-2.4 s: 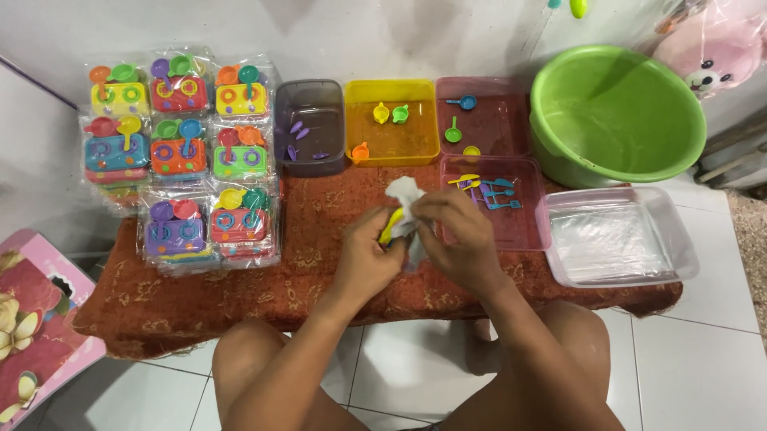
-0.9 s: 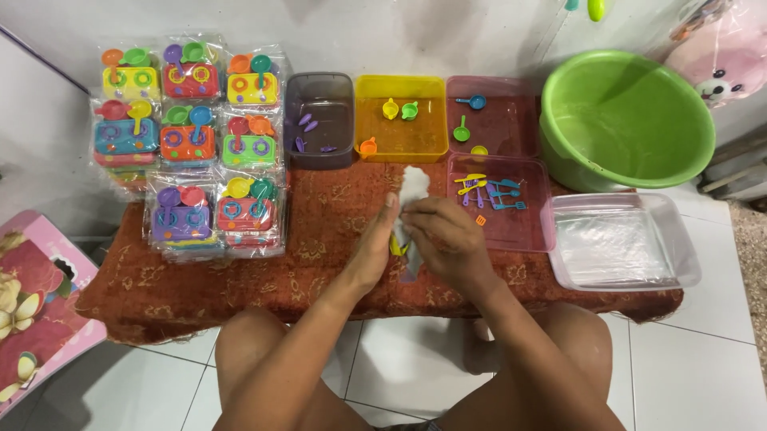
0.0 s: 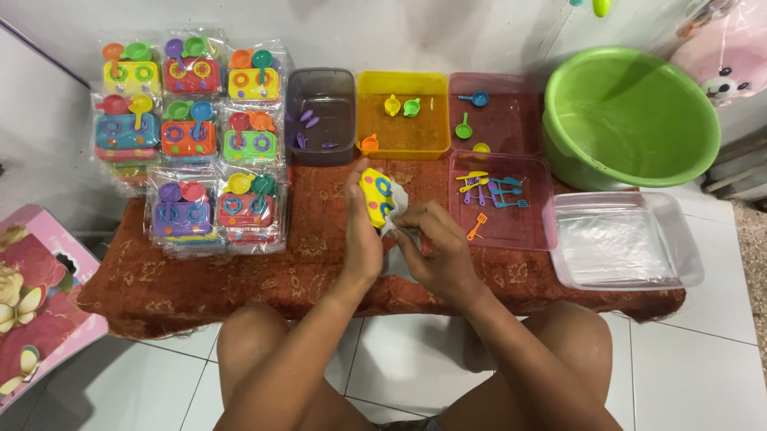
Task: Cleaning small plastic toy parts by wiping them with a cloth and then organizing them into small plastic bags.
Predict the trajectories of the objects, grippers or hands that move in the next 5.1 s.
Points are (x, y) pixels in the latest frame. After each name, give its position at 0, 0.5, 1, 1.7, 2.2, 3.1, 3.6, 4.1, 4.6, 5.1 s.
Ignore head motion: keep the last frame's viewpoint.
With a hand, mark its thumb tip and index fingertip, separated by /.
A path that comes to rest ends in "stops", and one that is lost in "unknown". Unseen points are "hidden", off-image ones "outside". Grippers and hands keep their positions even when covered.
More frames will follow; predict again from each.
yellow toy stove: (378, 198) (374, 201) (369, 212) (379, 217) (380, 223) (398, 230) (373, 205) (364, 204) (383, 222) (390, 220)
purple and white cloth: (397, 221) (397, 205) (399, 219) (397, 226) (395, 229) (414, 212) (391, 222) (384, 229) (409, 231) (408, 230)
left hand: (351, 190)/(368, 162) (350, 181)/(354, 168) (339, 177)/(380, 172) (358, 184)/(397, 177) (363, 188)/(411, 179) (370, 188)/(424, 201) (324, 186)/(388, 162) (310, 184)/(377, 166) (343, 184)/(403, 177) (365, 191)/(403, 173)
right hand: (393, 229)/(393, 224) (396, 227)/(395, 222) (397, 218)/(397, 214) (392, 223)/(387, 220) (392, 218)/(389, 215) (414, 210)/(409, 205) (384, 239)/(378, 232) (383, 240)/(374, 238) (407, 216)/(395, 217) (412, 206)/(406, 201)

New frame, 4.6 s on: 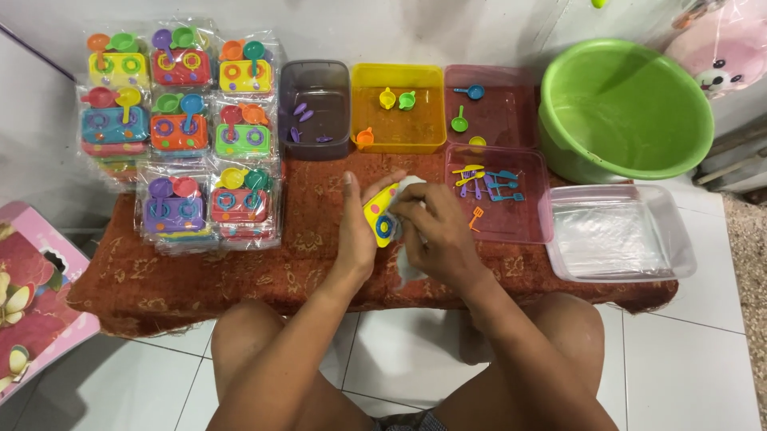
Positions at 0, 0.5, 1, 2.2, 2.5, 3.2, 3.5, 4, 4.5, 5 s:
yellow toy stove: (381, 215) (389, 214) (395, 199) (397, 193) (372, 187) (381, 198) (392, 205) (393, 220) (394, 216) (396, 208)
purple and white cloth: (407, 225) (406, 223) (420, 214) (423, 221) (393, 228) (426, 205) (408, 199) (400, 191) (405, 189) (408, 190)
left hand: (341, 177)/(401, 170) (363, 185)/(401, 167) (405, 203)/(399, 160) (412, 194)/(404, 163) (373, 176)/(368, 166) (395, 183)/(369, 167) (389, 185)/(402, 187) (384, 197)/(401, 214) (385, 191)/(406, 225) (387, 186)/(412, 214)
right hand: (405, 210)/(393, 210) (410, 200)/(404, 195) (427, 191)/(426, 186) (424, 192)/(425, 180) (393, 215)/(393, 208) (434, 179)/(443, 178) (418, 197)/(411, 192) (407, 211)/(397, 199) (408, 208)/(402, 196) (417, 204)/(411, 194)

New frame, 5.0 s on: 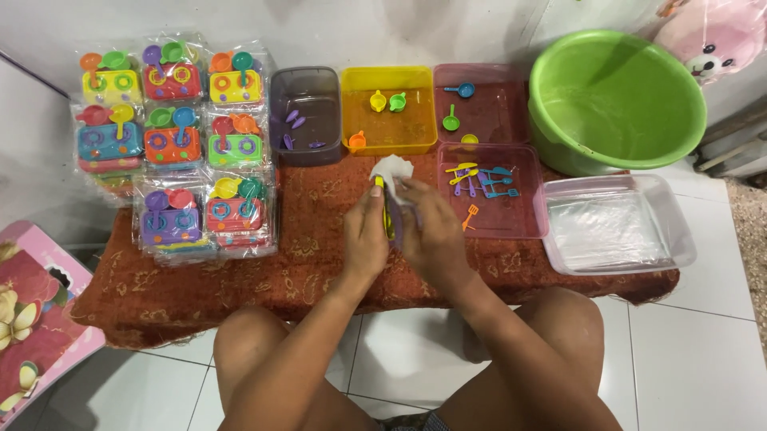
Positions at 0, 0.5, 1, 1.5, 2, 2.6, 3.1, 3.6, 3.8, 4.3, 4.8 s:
yellow toy stove: (385, 210) (383, 220) (379, 219) (374, 209) (373, 208) (356, 187) (356, 196) (349, 194) (358, 202) (357, 213) (360, 213)
purple and white cloth: (394, 192) (382, 185) (379, 194) (375, 199) (375, 198) (360, 206) (398, 219) (392, 213) (382, 208) (374, 206) (376, 204)
left hand: (374, 188)/(401, 215) (364, 199)/(389, 207) (356, 204)/(376, 213) (353, 196)/(377, 201) (352, 199)/(376, 197) (341, 183)/(360, 167) (332, 187)/(346, 152) (323, 180)/(341, 156) (336, 183)/(360, 179) (345, 180)/(366, 187) (348, 178)/(374, 189)
right hand: (404, 204)/(397, 195) (389, 213)/(384, 201) (392, 210)/(383, 206) (392, 213)/(383, 209) (399, 212)/(390, 206) (376, 231)/(363, 222) (423, 197)/(415, 192) (420, 191)/(411, 186) (396, 205)/(389, 200) (387, 210)/(380, 206) (387, 211)/(380, 205)

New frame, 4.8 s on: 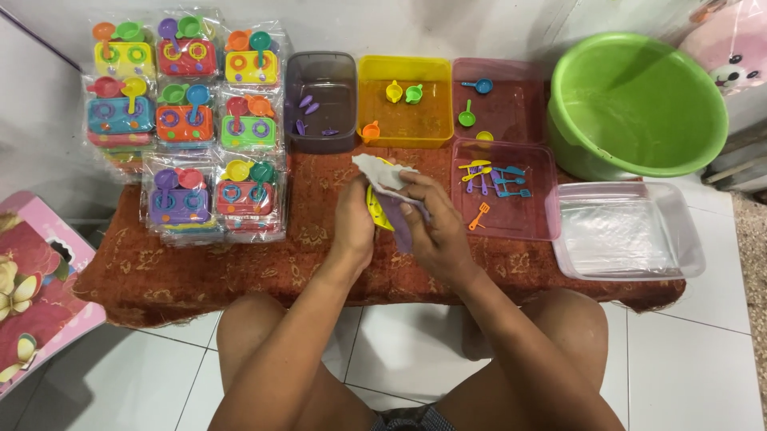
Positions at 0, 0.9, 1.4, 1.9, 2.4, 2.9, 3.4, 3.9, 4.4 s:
yellow toy stove: (376, 204) (376, 190) (380, 191) (368, 175) (376, 184) (380, 188) (383, 187) (387, 192) (402, 206)
purple and white cloth: (393, 195) (390, 196) (395, 206) (383, 208) (409, 188) (408, 216) (400, 205) (413, 210) (417, 205)
left hand: (366, 168)/(392, 180) (365, 168)/(384, 170) (373, 158)/(388, 180) (353, 152)/(375, 165) (359, 152)/(382, 158) (364, 166)/(387, 174) (370, 173)/(390, 171) (375, 173)/(393, 163) (395, 185)/(412, 199)
right hand: (404, 203)/(397, 197) (406, 208)/(400, 200) (406, 205)/(398, 200) (397, 218)/(390, 214) (405, 208)/(399, 201) (424, 191)/(420, 185) (389, 214)/(386, 206) (414, 192)/(414, 184) (410, 190)/(424, 161)

